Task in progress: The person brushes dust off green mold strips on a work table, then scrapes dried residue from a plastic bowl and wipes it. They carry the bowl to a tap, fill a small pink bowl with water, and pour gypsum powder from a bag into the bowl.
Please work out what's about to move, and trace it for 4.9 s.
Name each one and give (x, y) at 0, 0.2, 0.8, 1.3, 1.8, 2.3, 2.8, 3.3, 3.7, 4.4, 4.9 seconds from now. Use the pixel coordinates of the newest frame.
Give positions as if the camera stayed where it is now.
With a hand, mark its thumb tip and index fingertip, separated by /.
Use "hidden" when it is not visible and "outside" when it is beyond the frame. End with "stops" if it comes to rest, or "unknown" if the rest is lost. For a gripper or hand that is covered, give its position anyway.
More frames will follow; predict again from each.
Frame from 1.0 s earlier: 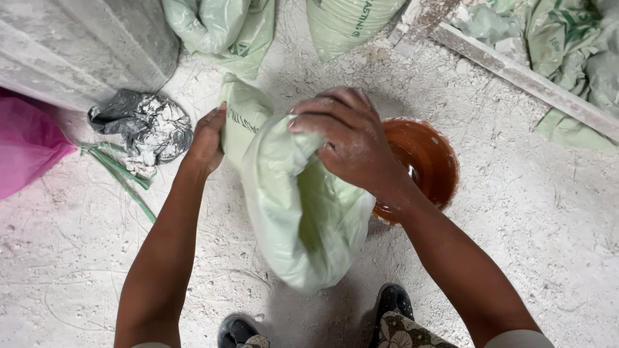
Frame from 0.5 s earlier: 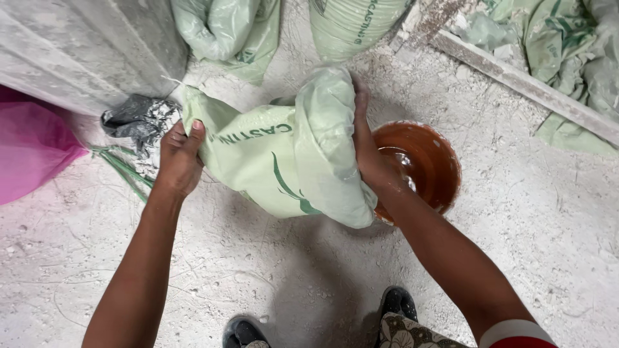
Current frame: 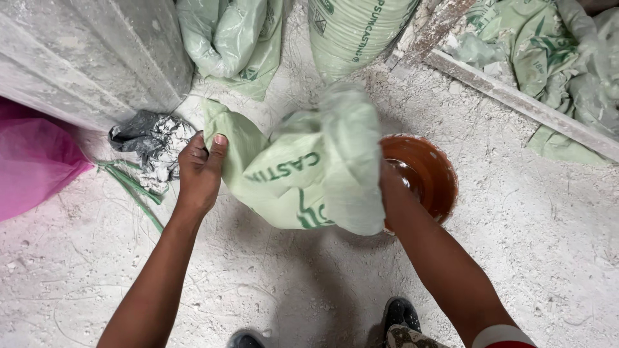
light green gypsum powder bag: (300, 166) (311, 144) (371, 112) (405, 139) (388, 133) (439, 136) (459, 129) (461, 127) (473, 120) (484, 116) (489, 108)
left hand: (217, 135)/(225, 131) (219, 127)/(227, 126) (288, 79)/(285, 80) (397, 134)/(400, 105) (290, 157)/(277, 147) (342, 116)/(326, 96) (379, 106)/(364, 89) (402, 92)/(383, 77) (436, 82)/(422, 67) (449, 64)/(428, 64) (495, 28)/(454, 46)
right hand: (360, 122)/(341, 112) (430, 105)/(390, 87) (486, 78)/(561, 42) (384, 128)/(396, 102) (459, 109)/(450, 91) (528, 139)/(513, 112) (551, 144)/(521, 119) (556, 142)/(541, 119) (553, 147)/(536, 119) (560, 143)/(539, 123) (528, 137)/(527, 124)

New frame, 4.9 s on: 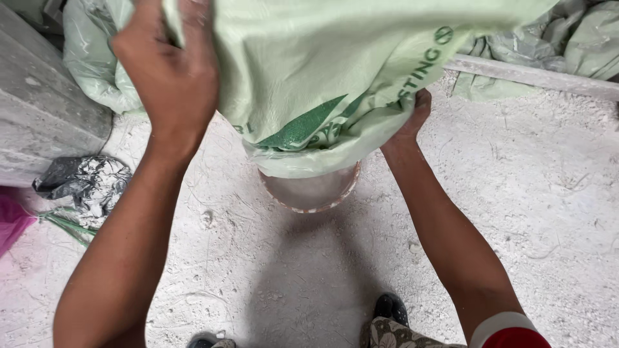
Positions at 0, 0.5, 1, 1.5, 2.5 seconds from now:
light green gypsum powder bag: (324, 68) (330, 72) (328, 69) (344, 65) (290, 63)
left hand: outside/(215, 23) (218, 69)/(210, 30) (249, 116)/(255, 96) (277, 48)/(271, 26) (210, 20)/(205, 10)
right hand: (404, 85)/(400, 73) (399, 89)/(379, 72) (391, 76)/(367, 66) (377, 80)/(356, 76) (320, 106)/(345, 80)

